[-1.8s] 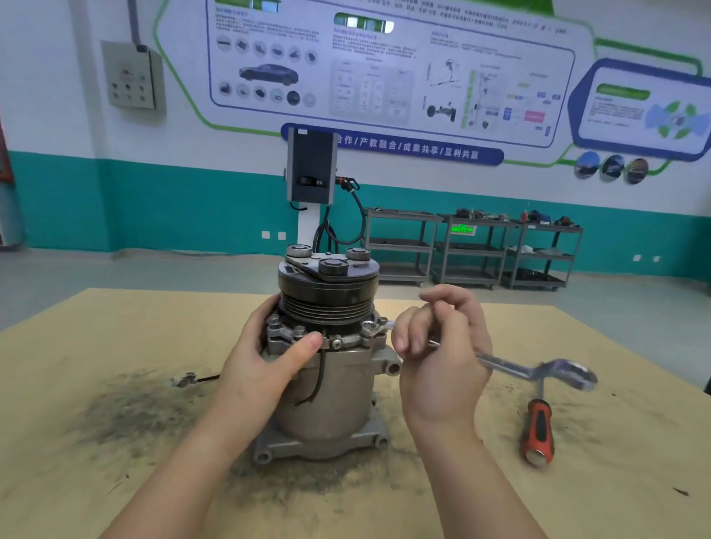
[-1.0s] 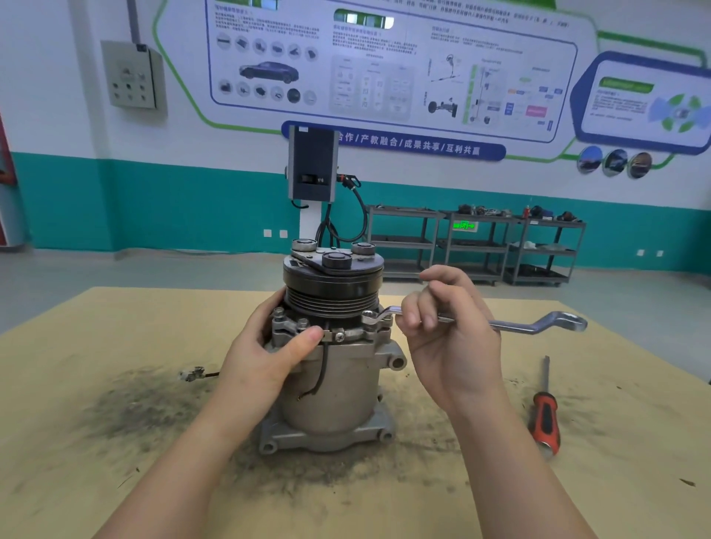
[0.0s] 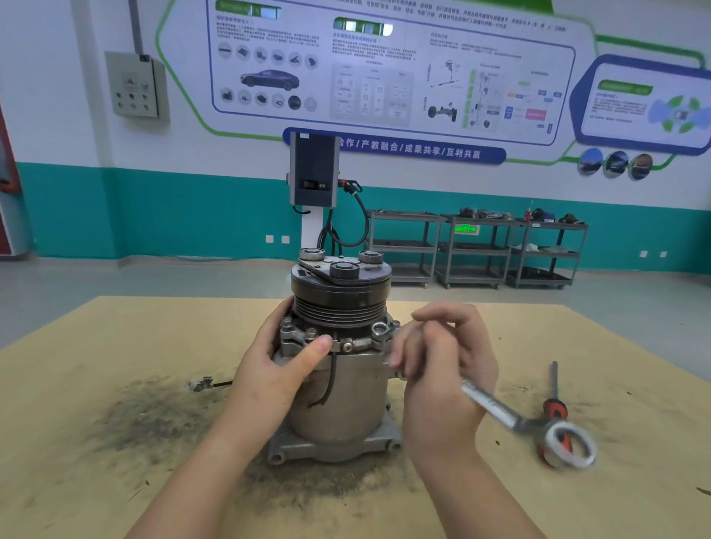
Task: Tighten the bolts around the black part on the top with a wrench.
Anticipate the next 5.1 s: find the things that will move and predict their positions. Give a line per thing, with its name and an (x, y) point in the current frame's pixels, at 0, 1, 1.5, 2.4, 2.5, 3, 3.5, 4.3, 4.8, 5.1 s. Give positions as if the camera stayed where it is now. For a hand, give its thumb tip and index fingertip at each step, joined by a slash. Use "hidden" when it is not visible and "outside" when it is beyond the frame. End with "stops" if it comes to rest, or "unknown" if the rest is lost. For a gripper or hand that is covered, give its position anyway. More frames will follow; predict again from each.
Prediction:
silver offset ring wrench: (472, 390) (485, 322) (490, 340) (495, 360) (497, 339) (484, 337) (496, 343) (478, 383) (489, 343) (477, 327)
right hand: (425, 323)/(414, 322) (490, 294)/(470, 299) (507, 293)/(439, 314) (502, 297)/(428, 320) (520, 289)/(455, 306) (475, 292)/(442, 306) (470, 296)/(462, 275) (444, 318)/(426, 314) (458, 311)/(458, 292) (443, 301)/(440, 283)

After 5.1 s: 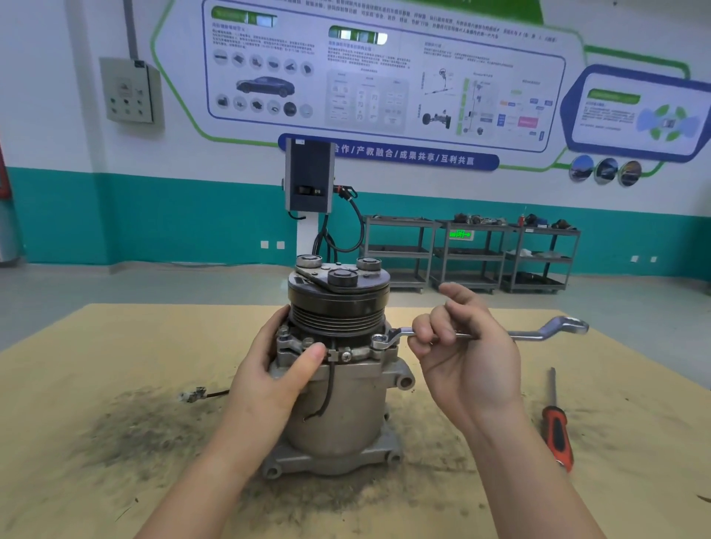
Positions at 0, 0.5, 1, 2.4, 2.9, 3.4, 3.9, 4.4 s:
silver offset ring wrench: (478, 335) (401, 419) (485, 343) (485, 339) (490, 370) (484, 393) (479, 335) (431, 410)
right hand: (443, 308)/(439, 290) (376, 341)/(353, 335) (444, 310)/(440, 299) (441, 306)/(437, 289) (447, 320)/(433, 319) (438, 313)/(424, 303) (441, 303)/(433, 283) (400, 330)/(373, 323)

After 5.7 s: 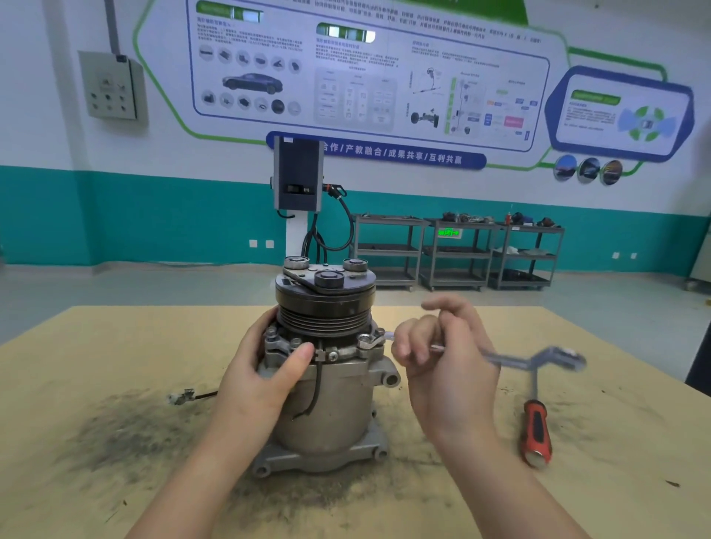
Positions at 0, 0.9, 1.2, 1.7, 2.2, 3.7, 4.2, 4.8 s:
silver offset ring wrench: (469, 355) (458, 316) (446, 317) (455, 379) (471, 321) (473, 305) (456, 321) (433, 313)
left hand: (308, 352)/(293, 308) (327, 361)/(260, 301) (318, 361)/(262, 297) (315, 360)/(261, 293) (314, 360)/(248, 291) (310, 359)/(259, 291) stops
right hand: (432, 320)/(421, 309) (424, 297)/(425, 285) (414, 299)/(413, 285) (424, 324)/(406, 322) (432, 290)/(443, 264) (438, 243)/(452, 236) (452, 298)/(445, 281) (418, 304)/(421, 293)

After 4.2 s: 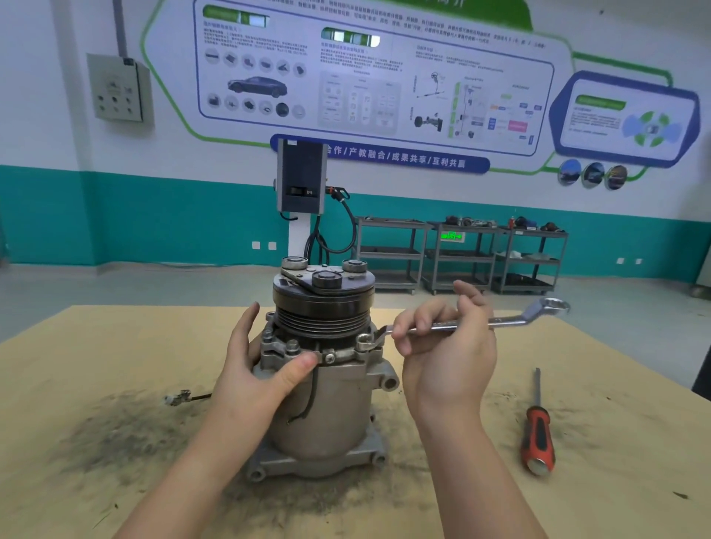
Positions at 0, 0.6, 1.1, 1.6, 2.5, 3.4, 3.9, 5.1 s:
silver offset ring wrench: (458, 325) (433, 316) (372, 395) (467, 333) (475, 341) (470, 374) (475, 346) (450, 350)
left hand: (307, 360)/(257, 291) (309, 359)/(258, 296) (316, 360)/(269, 302) (315, 360)/(268, 304) (315, 357)/(270, 306) (320, 355)/(254, 299) (343, 378)/(269, 296) (321, 361)/(283, 310)
right hand: (454, 301)/(447, 283) (418, 306)/(422, 295) (362, 328)/(340, 323) (441, 314)/(440, 295) (441, 309)/(442, 293) (432, 326)/(424, 317) (442, 320)/(450, 299) (412, 297)/(431, 287)

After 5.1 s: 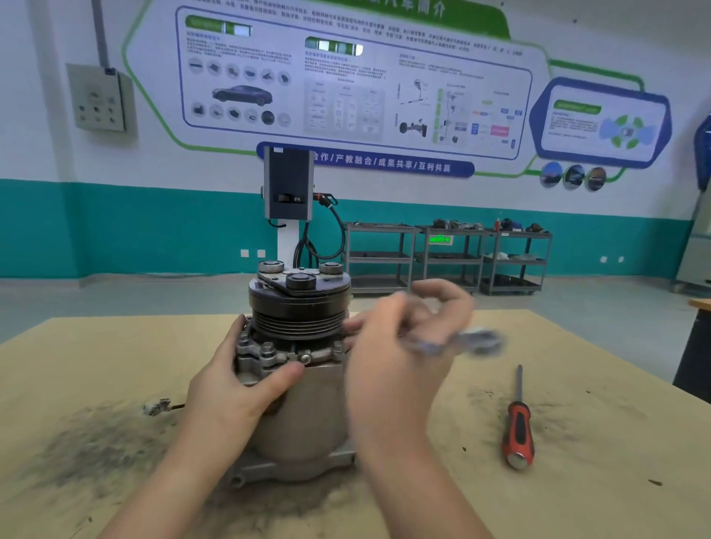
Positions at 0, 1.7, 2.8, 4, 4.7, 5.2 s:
silver offset ring wrench: (420, 346) (421, 350) (415, 401) (416, 319) (440, 324) (437, 346)
right hand: (383, 296)/(399, 284) (372, 273)/(370, 292) (371, 314)/(390, 295) (384, 299)/(379, 283) (407, 292)/(401, 282) (403, 308)/(406, 307)

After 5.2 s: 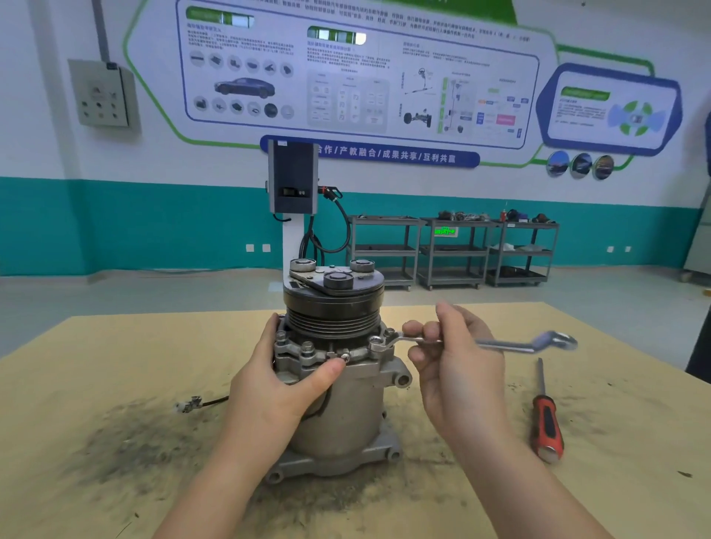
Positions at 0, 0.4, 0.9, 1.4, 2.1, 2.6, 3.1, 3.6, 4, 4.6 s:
silver offset ring wrench: (472, 343) (473, 364) (462, 324) (444, 394) (472, 338) (490, 331) (471, 320) (497, 293) (451, 299) (449, 306)
left hand: (343, 366)/(294, 304) (335, 368)/(296, 306) (338, 365)/(301, 313) (340, 369)/(294, 306) (344, 363)/(305, 316) (345, 363)/(291, 304) (345, 363)/(294, 306) (338, 378)/(284, 308) (326, 380)/(284, 310) (324, 365)/(290, 314)
right hand: (436, 305)/(440, 304) (457, 286)/(433, 295) (444, 311)/(438, 288) (413, 335)/(395, 332) (443, 323)/(440, 311) (463, 322)/(473, 294) (448, 318)/(451, 302) (482, 263)/(477, 250) (436, 282)/(432, 270) (426, 295)/(426, 286)

